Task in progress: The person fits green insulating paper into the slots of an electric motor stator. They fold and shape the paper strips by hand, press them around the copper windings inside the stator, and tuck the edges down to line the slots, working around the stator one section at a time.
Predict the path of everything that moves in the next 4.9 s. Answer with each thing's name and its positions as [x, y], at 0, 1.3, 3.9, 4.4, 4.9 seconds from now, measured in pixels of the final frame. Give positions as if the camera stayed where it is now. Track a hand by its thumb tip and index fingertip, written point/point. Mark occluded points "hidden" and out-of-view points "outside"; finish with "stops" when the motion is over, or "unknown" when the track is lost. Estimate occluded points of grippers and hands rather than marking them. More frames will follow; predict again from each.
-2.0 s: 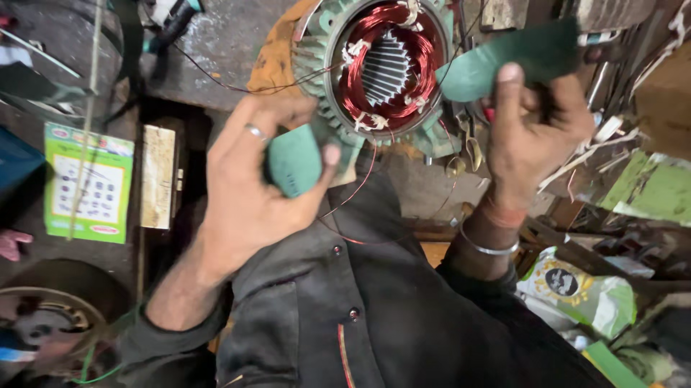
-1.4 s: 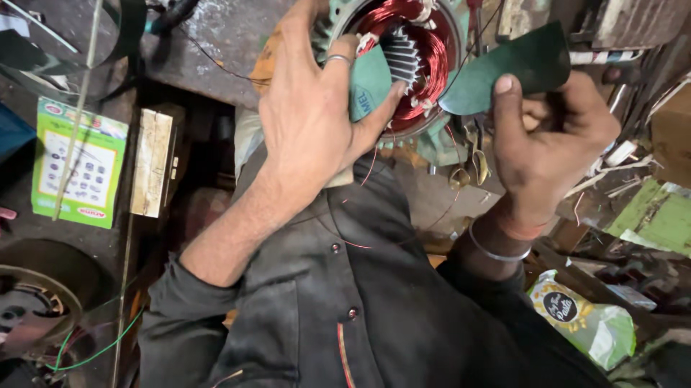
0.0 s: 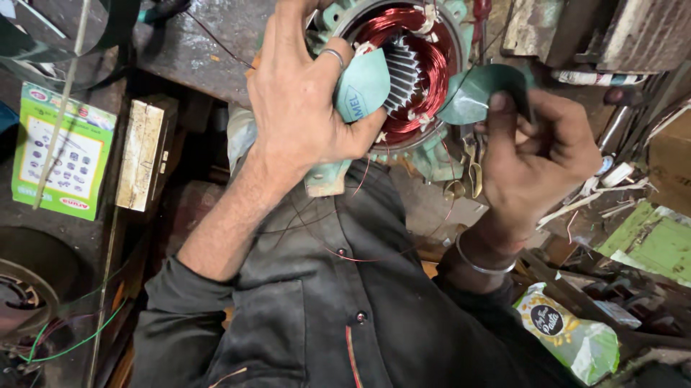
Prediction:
dark green insulating paper strip: [486, 94] [428, 17] hidden hidden hidden
green insulating paper strip with printed logo: [363, 85] [368, 83] hidden hidden [319, 53]
right hand: [502, 98]/[519, 97] [457, 33]/[461, 26] [452, 52]/[452, 59] [453, 66]/[466, 96] [445, 74]/[460, 108]

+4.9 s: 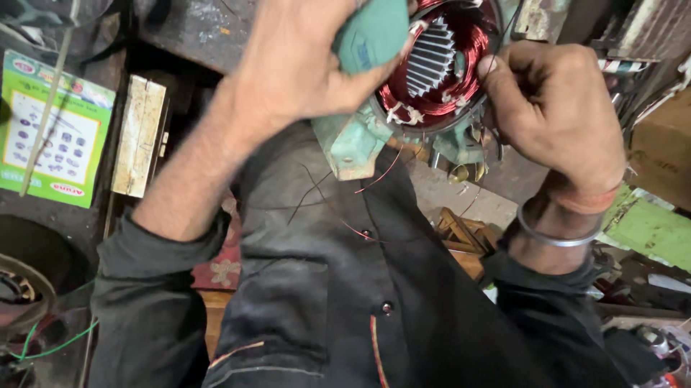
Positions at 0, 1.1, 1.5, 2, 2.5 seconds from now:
green insulating paper strip with printed logo: [373, 34] [367, 60] [371, 63] [395, 34] [399, 40]
left hand: [399, 48]/[392, 1] [385, 51]/[400, 11] [394, 58]/[406, 12] [412, 40]/[405, 0] [407, 50]/[400, 7]
right hand: [485, 60]/[495, 94] [483, 67]/[489, 110] [481, 69]/[478, 115] [484, 68]/[484, 111] [488, 70]/[483, 105]

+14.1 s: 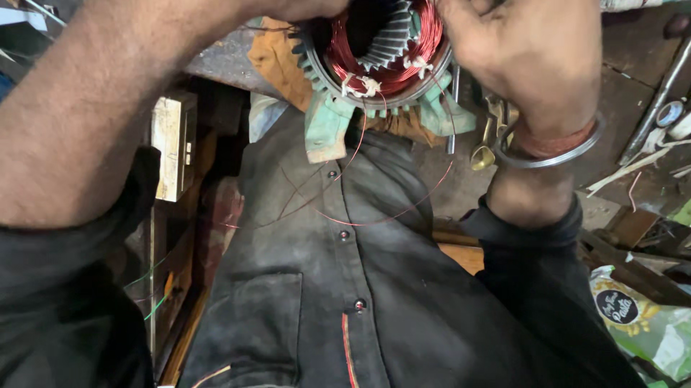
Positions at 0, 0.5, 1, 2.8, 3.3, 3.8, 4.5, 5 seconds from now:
green insulating paper strip with printed logo: hidden hidden hidden [349, 185] [287, 137] [463, 111] [458, 81] [464, 79]
right hand: [465, 13]/[485, 30] outside/[470, 16] [514, 22]/[513, 21] outside [386, 192]/[384, 122] [486, 131]/[476, 116] [479, 91]/[469, 66] [471, 74]/[474, 54]

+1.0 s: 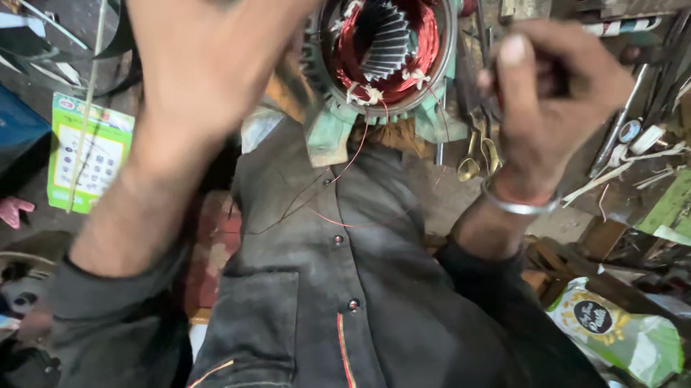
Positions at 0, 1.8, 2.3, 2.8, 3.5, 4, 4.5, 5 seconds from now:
green insulating paper strip with printed logo: hidden [353, 185] [301, 135] [455, 119] [452, 91] [458, 89] [443, 93] [387, 98]
right hand: [501, 41]/[500, 40] outside [389, 190]/[387, 126] [477, 137]/[468, 124] [470, 101]/[461, 79] [462, 86]/[465, 68] [460, 88]/[452, 68] [435, 106]/[413, 84]

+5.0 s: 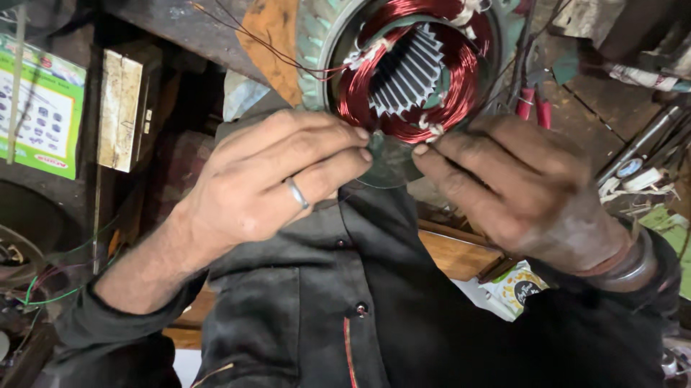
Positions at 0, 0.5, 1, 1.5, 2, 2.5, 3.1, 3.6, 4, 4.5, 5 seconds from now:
green insulating paper strip with printed logo: [389, 162] [371, 158] [356, 134] [362, 136] [384, 140] [386, 141] [389, 145] [390, 148] [394, 145] [398, 130] [391, 154]
left hand: [341, 183]/[351, 151] [315, 168]/[343, 143] [329, 130]/[327, 104] [346, 123]/[342, 82] [341, 110]/[345, 73] [348, 120]/[346, 77] [359, 144]/[349, 107] [361, 152]/[351, 91] [353, 139]/[349, 90] [357, 142]/[347, 94] [349, 145]/[338, 104]
right hand: [440, 172]/[422, 147] [405, 167]/[388, 146] [396, 150]/[383, 126] [402, 175]/[387, 135] [426, 185]/[413, 151] [420, 179]/[412, 157] [434, 180]/[419, 154] [458, 172]/[446, 146] [449, 177]/[449, 149] [460, 172]/[475, 144] [438, 175]/[451, 156]

